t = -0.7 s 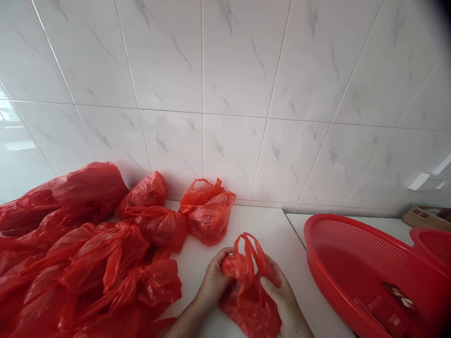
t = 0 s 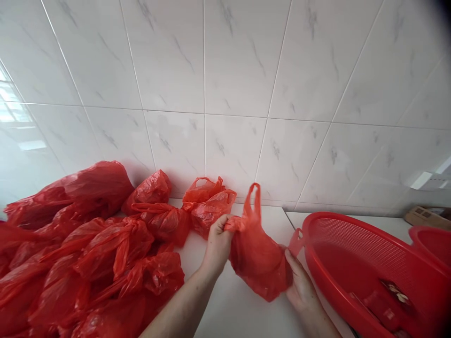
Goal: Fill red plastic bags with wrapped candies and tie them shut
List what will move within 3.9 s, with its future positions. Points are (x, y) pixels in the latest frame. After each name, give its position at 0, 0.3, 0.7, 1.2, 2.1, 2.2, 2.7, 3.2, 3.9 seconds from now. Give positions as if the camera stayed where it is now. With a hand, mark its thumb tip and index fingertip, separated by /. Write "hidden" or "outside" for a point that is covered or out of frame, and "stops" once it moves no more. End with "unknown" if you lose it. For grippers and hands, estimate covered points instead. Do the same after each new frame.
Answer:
red plastic bag with candies: (259, 256) (254, 259) (246, 289) (242, 290) (241, 291) (241, 292) (246, 286) (245, 273) (246, 255)
left hand: (237, 227)/(238, 229) (235, 251)/(230, 231) (226, 252)/(231, 251) (234, 256)/(236, 251) (231, 252)/(232, 258) (231, 253)/(232, 259) (231, 258)/(231, 263) (221, 251)/(224, 254) (206, 240)/(208, 244)
right hand: (287, 248)/(278, 245) (287, 244)/(280, 241) (271, 256)/(254, 265) (237, 258)/(235, 248) (237, 268)/(235, 255) (238, 267)/(236, 257) (251, 250)/(244, 244) (260, 245)/(255, 241) (276, 246)/(271, 242)

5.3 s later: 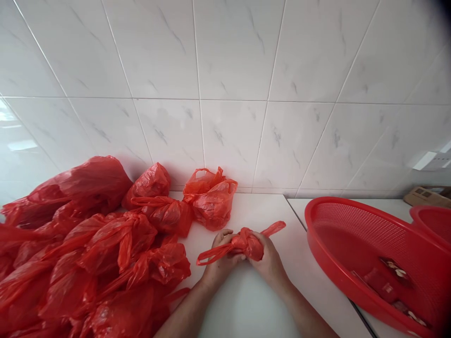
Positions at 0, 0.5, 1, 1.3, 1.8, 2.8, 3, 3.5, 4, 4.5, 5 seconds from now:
right hand: (245, 253)/(249, 233) (245, 251)/(246, 243) (246, 249)/(245, 245) (245, 247)/(246, 242) (245, 246)/(246, 242) (245, 250)/(244, 241) (244, 247)/(244, 241) (244, 247)/(244, 243) (244, 248)/(245, 243) (253, 248)/(251, 229) (260, 240)/(258, 227)

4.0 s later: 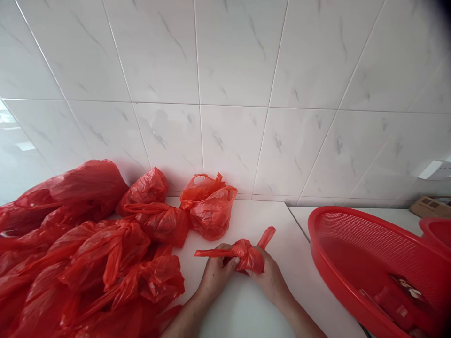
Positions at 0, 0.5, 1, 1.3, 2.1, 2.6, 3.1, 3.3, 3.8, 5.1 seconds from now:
left hand: (238, 258)/(238, 254) (235, 255)/(238, 255) (233, 253)/(233, 250) (228, 249)/(230, 255) (236, 261)/(239, 248) (237, 258)/(232, 261) (238, 264)/(234, 244) (239, 262)/(241, 243) (226, 250)/(230, 239) (226, 248)/(228, 256)
right hand: (244, 262)/(244, 255) (253, 262)/(251, 240) (260, 253)/(258, 238) (269, 249)/(263, 237) (257, 256)/(256, 241) (264, 251)/(259, 249) (269, 249)/(264, 244) (268, 254)/(265, 237) (261, 261)/(270, 236) (269, 245)/(262, 250)

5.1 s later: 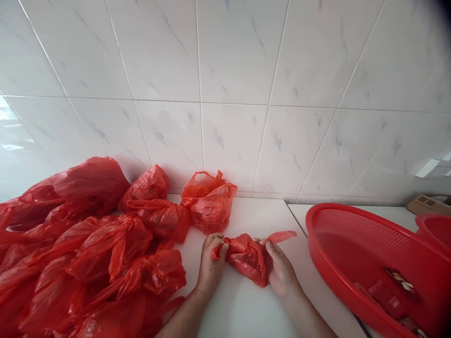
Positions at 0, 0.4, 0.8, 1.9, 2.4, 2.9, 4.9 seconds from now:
red plastic bag with candies: (247, 258) (246, 258) (245, 258) (186, 250) (177, 233) (180, 239) (180, 239)
left hand: (226, 243)/(227, 251) (224, 241)/(226, 251) (224, 243)/(219, 234) (203, 278)/(220, 264) (183, 267)/(192, 272) (237, 290)/(246, 274) (220, 254)/(216, 229)
right hand: (268, 240)/(261, 245) (269, 239)/(267, 244) (274, 237)/(260, 242) (266, 242)/(253, 243) (263, 244)/(253, 245) (259, 246)/(250, 246) (199, 218)/(201, 207)

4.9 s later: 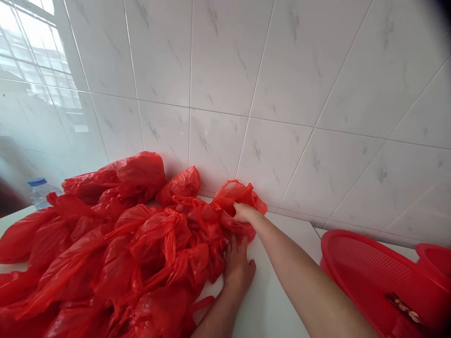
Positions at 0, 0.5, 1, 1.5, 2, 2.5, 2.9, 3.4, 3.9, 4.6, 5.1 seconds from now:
empty red plastic bag: hidden (245, 200) (268, 169) (294, 230) (367, 247) (272, 254) (418, 257) outside (311, 268) (283, 267) (294, 273)
small crumpled red plastic bag: hidden hidden (273, 190) (287, 282) (316, 246) stops
crumpled red plastic bag: hidden hidden hidden (296, 252) (328, 249) (302, 300) (280, 255) (313, 223) (414, 261) stops
left hand: (249, 263)/(245, 237) (250, 261)/(242, 237) (250, 260)/(237, 233) (261, 256)/(255, 248) (282, 296)/(282, 260) (281, 274)/(278, 268) (256, 248)/(251, 252) (287, 234)/(271, 219) (310, 277)/(291, 242) (264, 252)/(263, 252) (256, 247)/(246, 254)
right hand: (230, 222)/(231, 212) (242, 198)/(239, 198) (272, 170)/(268, 177) (304, 238)/(297, 235) (358, 259)/(355, 253) (294, 259)/(287, 262) outside/(450, 279) outside (336, 259)/(316, 253) (322, 274)/(312, 254) (320, 261)/(314, 266)

